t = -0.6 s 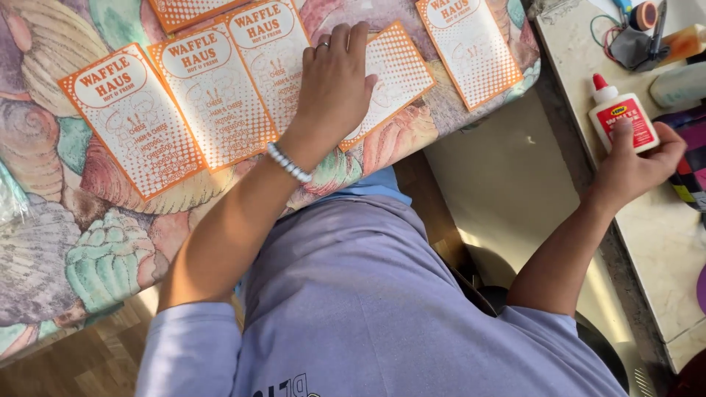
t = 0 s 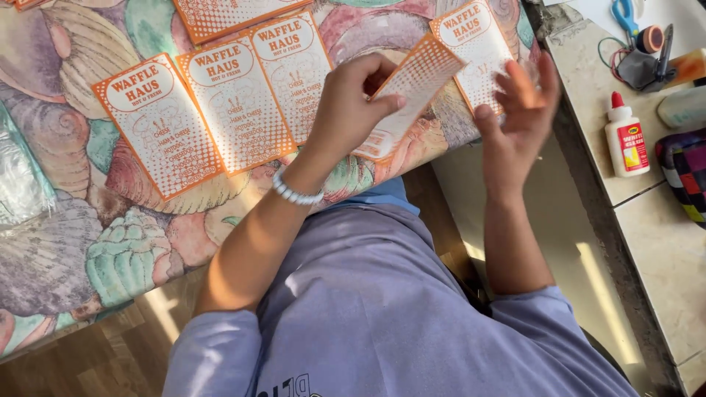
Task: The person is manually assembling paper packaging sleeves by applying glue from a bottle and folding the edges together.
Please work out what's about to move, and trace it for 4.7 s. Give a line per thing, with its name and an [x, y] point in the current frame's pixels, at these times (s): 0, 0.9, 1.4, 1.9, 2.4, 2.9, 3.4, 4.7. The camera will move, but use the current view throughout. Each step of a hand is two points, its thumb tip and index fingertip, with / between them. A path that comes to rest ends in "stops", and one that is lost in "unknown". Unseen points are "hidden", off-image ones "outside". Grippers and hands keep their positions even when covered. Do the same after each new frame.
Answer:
orange and white Waffle Haus paper sleeve: [406, 97] [320, 133] [302, 124] [321, 124] [345, 115] [358, 120] [380, 157] [499, 86]
left hand: [403, 102]/[397, 87] [284, 117]/[287, 113] [239, 120]/[236, 109] [275, 94]/[276, 94] [255, 107]/[256, 97] [269, 106]/[270, 102] [354, 189]/[358, 157] [337, 146]/[335, 114]
right hand: [480, 106]/[545, 59] [356, 102]/[397, 35] [350, 136]/[372, 24] [352, 122]/[368, 25] [406, 71]/[447, 13] [412, 66]/[438, 40] [400, 128]/[401, 114] [523, 80]/[544, 22]

